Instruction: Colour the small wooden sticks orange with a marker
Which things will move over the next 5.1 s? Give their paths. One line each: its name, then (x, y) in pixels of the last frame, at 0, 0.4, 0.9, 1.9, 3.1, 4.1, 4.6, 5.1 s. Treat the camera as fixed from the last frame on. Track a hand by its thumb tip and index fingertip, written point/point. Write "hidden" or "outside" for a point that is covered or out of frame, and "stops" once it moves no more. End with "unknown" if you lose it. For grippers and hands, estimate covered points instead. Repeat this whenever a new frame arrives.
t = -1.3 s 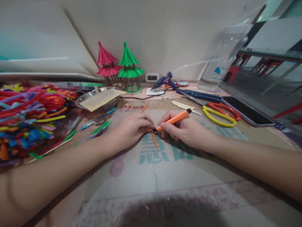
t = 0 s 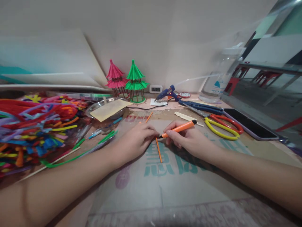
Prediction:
orange marker: (178, 129) (201, 108) (196, 113) (197, 116) (179, 150) (183, 144) (188, 145) (196, 123)
orange-coloured wooden stick: (159, 150) (158, 151) (142, 119) (146, 118) stops
pale wooden stick: hidden hidden hidden hidden (164, 139) (172, 154) (171, 149) (170, 155)
left hand: (153, 137)/(160, 138) (170, 172)/(164, 143) (148, 123)/(147, 111) (148, 124)/(148, 115) (165, 153)/(167, 143) (167, 149)/(169, 143) (171, 155)/(166, 142) (169, 155)/(171, 148)
right hand: (165, 131)/(167, 136) (187, 104)/(182, 105) (191, 119)/(189, 113) (191, 126)/(187, 115) (168, 156)/(167, 152) (170, 147)/(170, 145) (171, 146)/(172, 145) (182, 118)/(174, 123)

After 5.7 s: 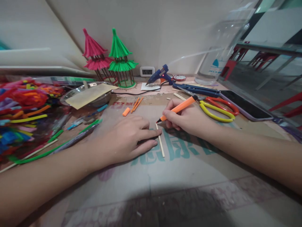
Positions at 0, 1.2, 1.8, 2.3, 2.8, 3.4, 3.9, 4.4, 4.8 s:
left hand: (157, 142)/(162, 135) (156, 145)/(162, 140) stops

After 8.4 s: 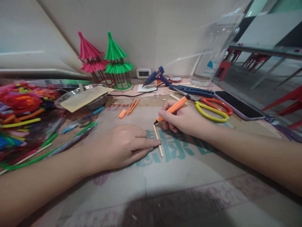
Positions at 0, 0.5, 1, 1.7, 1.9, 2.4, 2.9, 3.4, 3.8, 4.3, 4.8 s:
right hand: (158, 114)/(163, 116) (159, 122)/(166, 123) (159, 121)/(166, 122) (159, 114)/(165, 117) (158, 114)/(165, 117) (158, 113)/(164, 116) (158, 113)/(164, 116) (159, 114)/(164, 117) (158, 117)/(164, 119) (158, 114)/(163, 116) (156, 114)/(162, 117)

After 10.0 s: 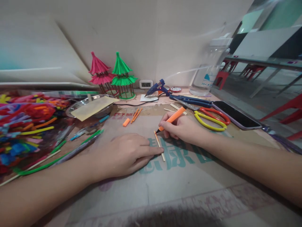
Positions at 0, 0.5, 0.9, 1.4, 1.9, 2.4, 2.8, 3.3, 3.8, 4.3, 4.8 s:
right hand: (159, 125)/(163, 127) (159, 127)/(163, 129) (159, 131)/(164, 133) (159, 130)/(164, 133) (160, 128)/(165, 130) (160, 129)/(165, 132) (159, 126)/(163, 129) (160, 121)/(162, 125) (160, 123)/(163, 126) (159, 123)/(162, 126) (158, 122)/(165, 120)

